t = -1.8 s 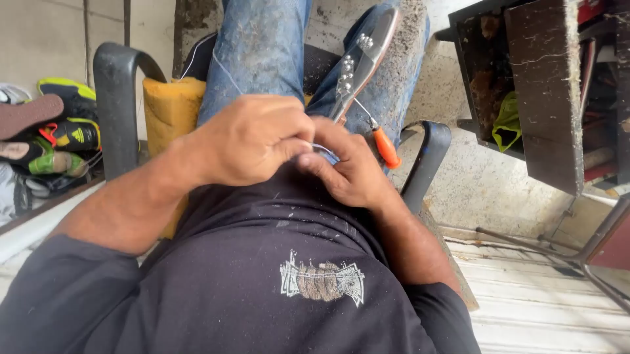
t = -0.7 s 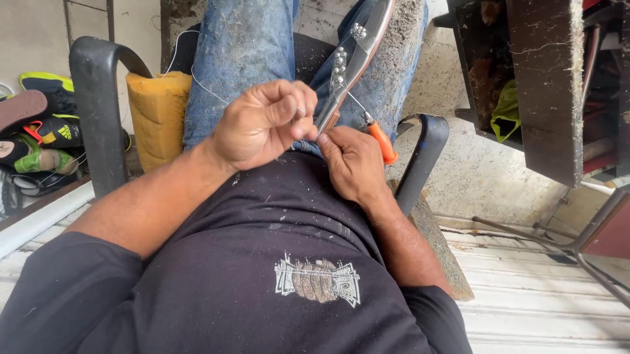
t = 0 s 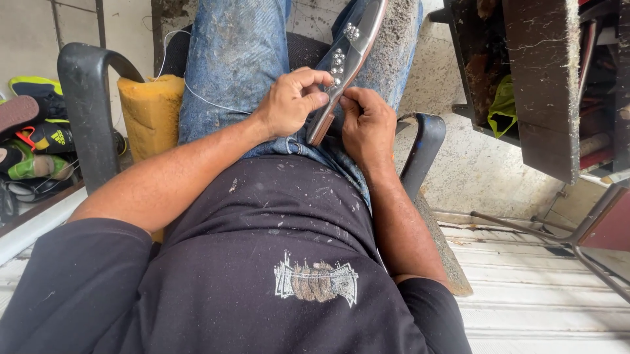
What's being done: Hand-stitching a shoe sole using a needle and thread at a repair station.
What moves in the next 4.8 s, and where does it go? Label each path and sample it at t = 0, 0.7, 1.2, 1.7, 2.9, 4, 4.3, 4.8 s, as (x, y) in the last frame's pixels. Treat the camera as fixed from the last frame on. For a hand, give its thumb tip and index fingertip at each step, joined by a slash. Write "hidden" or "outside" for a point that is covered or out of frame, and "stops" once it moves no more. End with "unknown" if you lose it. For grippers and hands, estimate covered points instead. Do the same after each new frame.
silver beaded sandal with brown sole: (348, 63) (335, 66) (312, 59) (311, 62) (329, 66) (322, 67) (325, 69) (327, 71)
orange-handled stitching awl: (362, 116) (393, 154) (576, 251) (373, 138) (439, 96) (347, 140) (351, 142) (354, 126)
white stitching thread: (228, 108) (231, 113) (347, 89) (291, 88) (351, 103) stops
left hand: (325, 97)/(332, 83) (329, 118)/(306, 94) (313, 91)/(296, 77) (280, 103)/(265, 108) (320, 107)/(318, 55) (294, 73)/(317, 62) (301, 80)/(311, 61) (307, 84)/(314, 69)
right hand: (345, 97)/(343, 98) (320, 96)/(348, 115) (466, 170)/(510, 177) (348, 138)/(365, 126) (415, 92)/(424, 96) (348, 149)/(347, 133) (351, 150)/(350, 131) (359, 145)/(353, 127)

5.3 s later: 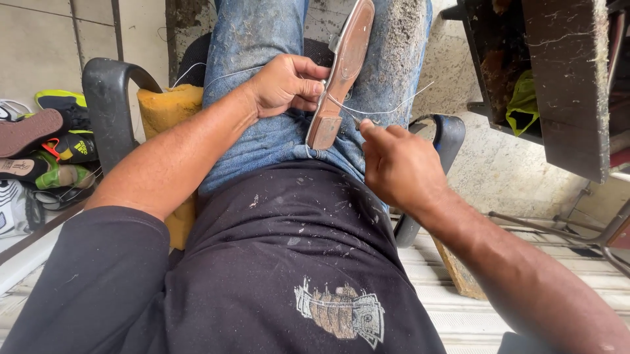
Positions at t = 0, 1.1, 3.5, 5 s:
silver beaded sandal with brown sole: (342, 73) (339, 70) (362, 84) (342, 95)
orange-handled stitching awl: (360, 125) (363, 127) (382, 172) hidden
white stitching thread: (366, 112) (366, 112) (277, 92) (324, 100)
left hand: (323, 89)/(328, 76) (322, 84)/(328, 70) (203, 90)/(156, 99) (311, 108)/(298, 124)
right hand: (368, 141)/(360, 126) (359, 134)/(358, 120) (369, 114)/(367, 111) (352, 118)/(347, 113)

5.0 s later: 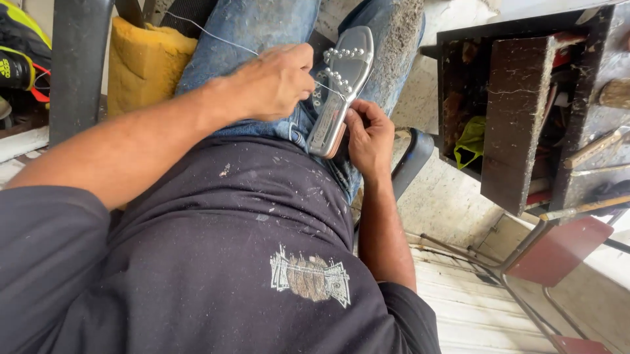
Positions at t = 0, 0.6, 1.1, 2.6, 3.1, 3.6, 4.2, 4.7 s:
silver beaded sandal with brown sole: (342, 88) (336, 90) (328, 90) (324, 79) (321, 69) (322, 64) (325, 79) (325, 79)
orange-handled stitching awl: hidden hidden (369, 159) (381, 162) (402, 149) (417, 130) (416, 148) (371, 172)
white stitching thread: (327, 88) (265, 65) (257, 56) (342, 110) (350, 79) (359, 89) (304, 69) (351, 104)
left hand: (312, 92)/(295, 105) (324, 103)/(333, 96) (326, 130)/(304, 106) (328, 108)/(318, 83) (324, 108)/(310, 87) (326, 101)/(314, 60) (173, 31)/(164, 36) (304, 99)/(288, 74)
right hand: (347, 113)/(343, 107) (344, 110)/(340, 110) (325, 107)/(340, 120) (359, 159)/(364, 167) (347, 130)/(346, 92) (390, 115)/(391, 119) (393, 131)/(391, 143) (373, 133)/(369, 145)

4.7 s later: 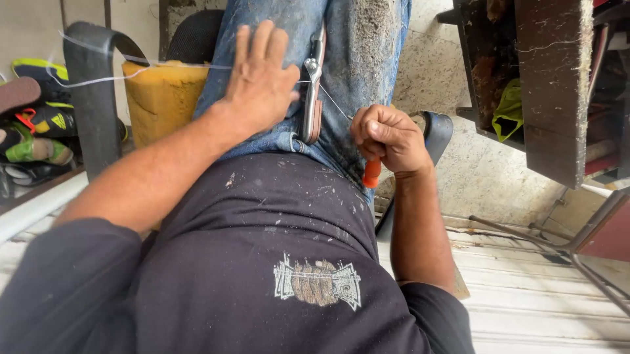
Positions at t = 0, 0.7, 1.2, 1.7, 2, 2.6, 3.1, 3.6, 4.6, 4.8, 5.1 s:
silver beaded sandal with brown sole: (315, 79) (315, 79) (318, 69) (330, 61) (328, 63) (330, 63) (331, 65) (337, 72) (347, 71) (344, 69) (342, 68)
orange-handled stitching awl: (373, 167) (372, 167) (372, 152) (357, 131) (352, 132) (353, 132) (357, 133) (371, 144) (376, 148) (373, 143) (374, 142)
white stitching thread: (333, 102) (296, 90) (365, 97) stops
left hand: (300, 100)/(280, 79) (279, 93)/(261, 117) (323, 108)/(310, 83) (316, 102)/(321, 58) (316, 104)/(322, 59) (316, 107)/(322, 61) (316, 109)/(324, 67) (315, 99)/(330, 80) (325, 112)/(340, 89) (324, 110)/(340, 87) (323, 109)/(335, 89)
right hand: (368, 126)/(368, 139) (368, 112)/(363, 121) (357, 164)/(366, 141) (355, 148)/(361, 120) (352, 146)/(354, 120) (351, 147)/(354, 121) (356, 145)/(357, 120) (369, 155)/(367, 129) (373, 158)/(374, 137) (371, 156)/(372, 133) (371, 150)/(370, 127)

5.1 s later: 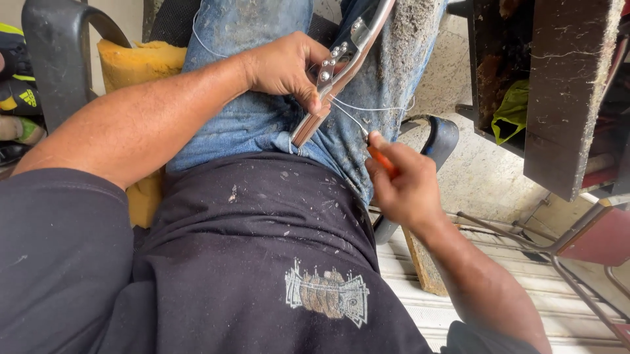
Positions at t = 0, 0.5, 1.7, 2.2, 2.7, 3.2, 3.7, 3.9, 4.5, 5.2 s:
silver beaded sandal with brown sole: (345, 67) (343, 62) (344, 59) (363, 57) (369, 70) (366, 75) (361, 70) (361, 72) (347, 72) (324, 61)
orange-handled stitching awl: (374, 150) (367, 138) (366, 139) (362, 123) hidden hidden hidden hidden hidden (372, 134)
white stitching thread: (368, 109) (368, 109) (368, 109) (368, 109) (292, 77) (300, 67) (240, 56) (256, 59) (241, 54) (346, 100)
left hand: (321, 112)/(336, 89) (320, 111)/(338, 87) (321, 103)/(334, 82) (340, 116)/(349, 76) (273, 18)/outside (250, 18)/(237, 29) (331, 88)/(327, 98) (340, 97)/(349, 92) (324, 119)/(308, 105) (331, 98)/(312, 69)
right hand: (370, 160)/(372, 134) (367, 158)/(367, 134) (361, 150)/(363, 124) (347, 132)/(356, 110) (362, 107)/(360, 113) (362, 106)/(360, 108) (359, 106)/(355, 104) (358, 106)/(355, 104) (330, 107)/(356, 122) (336, 152)/(370, 129)

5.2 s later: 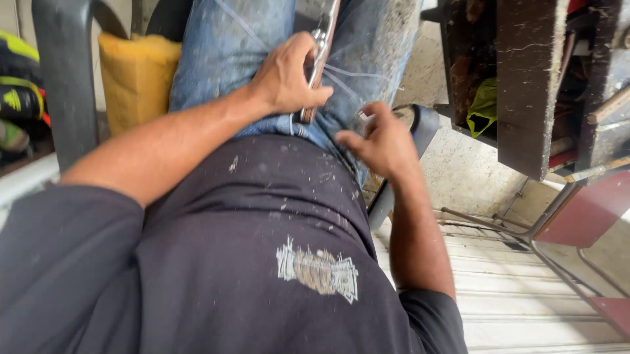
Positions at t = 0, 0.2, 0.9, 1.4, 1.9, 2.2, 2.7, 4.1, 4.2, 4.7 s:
silver beaded sandal with brown sole: (320, 51) (315, 51) (322, 49) (320, 44) (318, 57) (318, 57) (318, 57) (333, 41) (337, 40) (333, 45)
orange-handled stitching awl: (366, 118) (380, 126) (381, 157) (430, 111) (420, 134) (393, 162) (375, 157) (372, 139) (359, 138) (349, 124)
white stitching thread: (343, 85) (338, 89) (336, 94) (340, 72) (338, 85) (260, 56) (337, 93) (362, 75) stops
left hand: (326, 88)/(307, 62) (319, 87)/(301, 64) (323, 95)/(308, 61) (321, 99)/(310, 60) (310, 122)/(278, 93) outside (316, 89)/(288, 102) (311, 95)/(310, 46) (313, 95)/(319, 47) (311, 101)/(314, 48)
right hand: (335, 136)/(363, 115) (355, 142)/(374, 129) (349, 139)/(360, 120) (350, 82)/(373, 42) (391, 118)/(391, 124) (377, 129)/(386, 149) (380, 118)/(380, 132) (370, 159)/(369, 127) (358, 155)/(366, 121) (348, 139)/(352, 111)

